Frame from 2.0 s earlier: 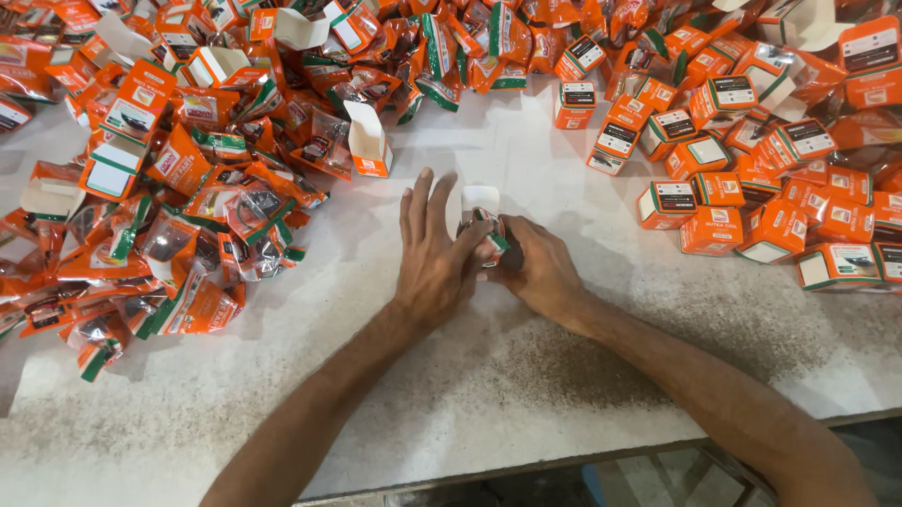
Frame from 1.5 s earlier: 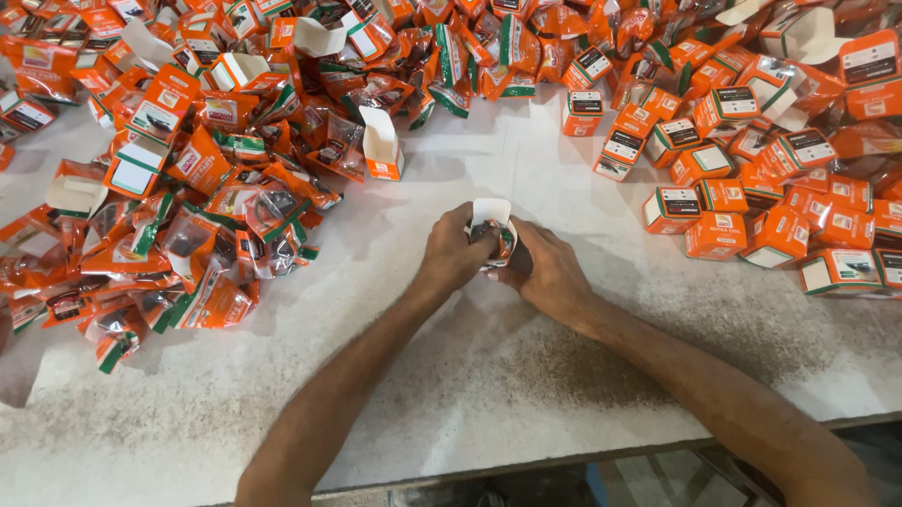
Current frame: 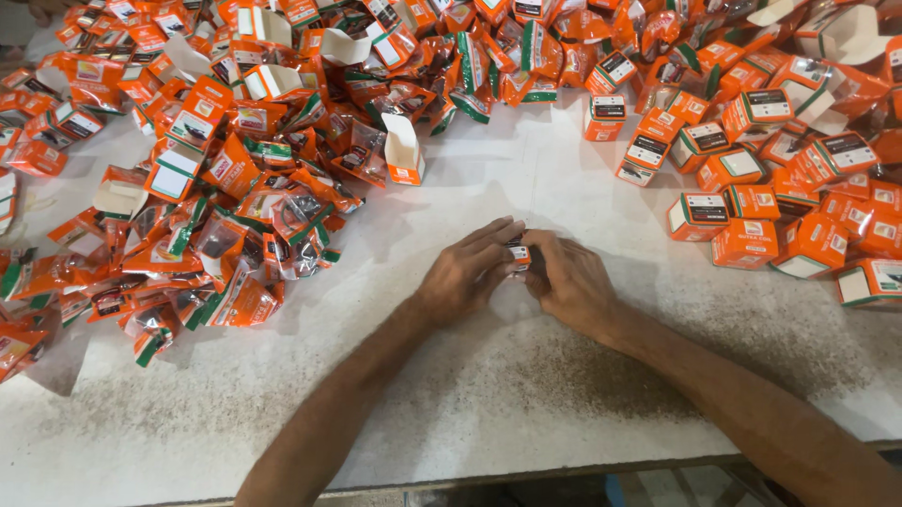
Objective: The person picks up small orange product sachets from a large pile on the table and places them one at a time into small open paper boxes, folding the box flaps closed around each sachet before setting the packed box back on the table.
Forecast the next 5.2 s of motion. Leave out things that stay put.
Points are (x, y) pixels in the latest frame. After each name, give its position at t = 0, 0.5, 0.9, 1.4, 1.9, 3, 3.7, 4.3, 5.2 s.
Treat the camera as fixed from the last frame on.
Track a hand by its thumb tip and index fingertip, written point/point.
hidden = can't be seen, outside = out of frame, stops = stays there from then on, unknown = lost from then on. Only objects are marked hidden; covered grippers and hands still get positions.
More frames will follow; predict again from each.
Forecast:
small orange paper box: (517, 258) (639, 135) (688, 188) stops
small orange paper box: (403, 155) (401, 140) (521, 228) (520, 247) (514, 244) (512, 246) (517, 247) (619, 122) (628, 102)
orange and green sachet: hidden hidden hidden (493, 241) (515, 240) (512, 241) hidden hidden hidden
small orange paper box: (331, 46) (331, 46) (331, 46) (331, 46) (331, 46) (331, 46) (331, 46) (331, 46) (519, 235)
orange and green sachet: hidden hidden hidden (401, 112) (401, 112) (401, 112) (401, 112) (401, 112) (450, 205)
left hand: (516, 274)/(512, 257) (423, 193)/(420, 147) (431, 162)/(415, 126) (484, 250)/(480, 235) (511, 262)/(511, 235) (491, 230)/(507, 229) (513, 262)/(515, 240) (493, 245)/(487, 208) (434, 120)/(413, 82)
right hand: (526, 275)/(530, 241) (557, 210)/(595, 154) (519, 253)/(533, 204) (514, 271)/(518, 233) (512, 277)/(519, 219) (520, 272)/(516, 233) (518, 270)/(528, 233) (577, 194)/(622, 150) (522, 260)/(536, 208)

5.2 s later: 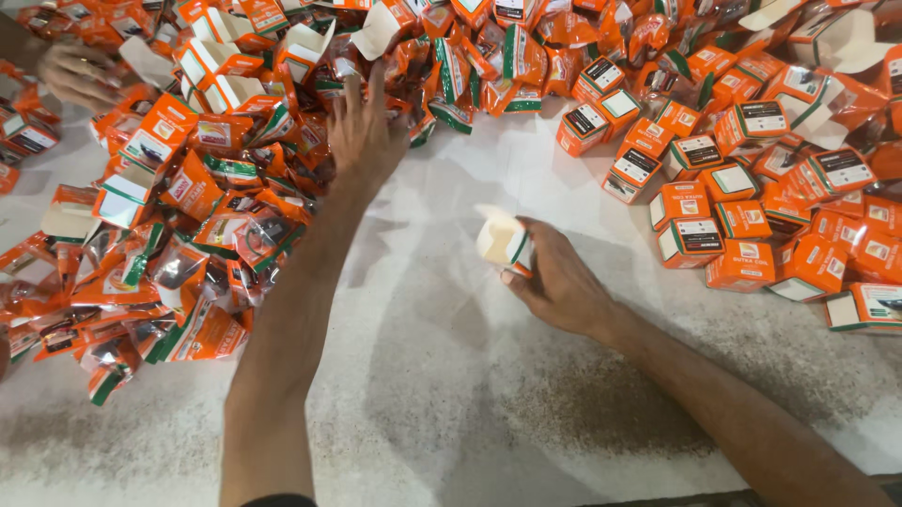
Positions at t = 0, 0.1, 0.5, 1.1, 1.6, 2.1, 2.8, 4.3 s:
small orange paper box: (506, 244) (503, 250) (506, 267) (487, 274) (482, 275) (487, 272) (498, 279) hidden
orange and green sachet: (431, 219) (437, 231) (464, 282) (489, 266) (478, 266) hidden hidden hidden
small orange paper box: (124, 194) (124, 194) (124, 194) (124, 194) (124, 194) (124, 194) (124, 194) (493, 262)
left hand: (417, 125)/(393, 85) (403, 143)/(388, 105) (453, 285)/(451, 269) (476, 267)/(456, 237) (478, 260)/(472, 260) (476, 264)/(484, 242) (482, 304)/(492, 291) (437, 191)/(372, 140)
right hand: (509, 272)/(523, 218) (508, 277)/(516, 228) (502, 296)/(502, 257) (492, 304)/(497, 250) (492, 298)/(488, 257) (499, 294)/(505, 257) (511, 296)/(502, 282) (490, 291)/(503, 245)

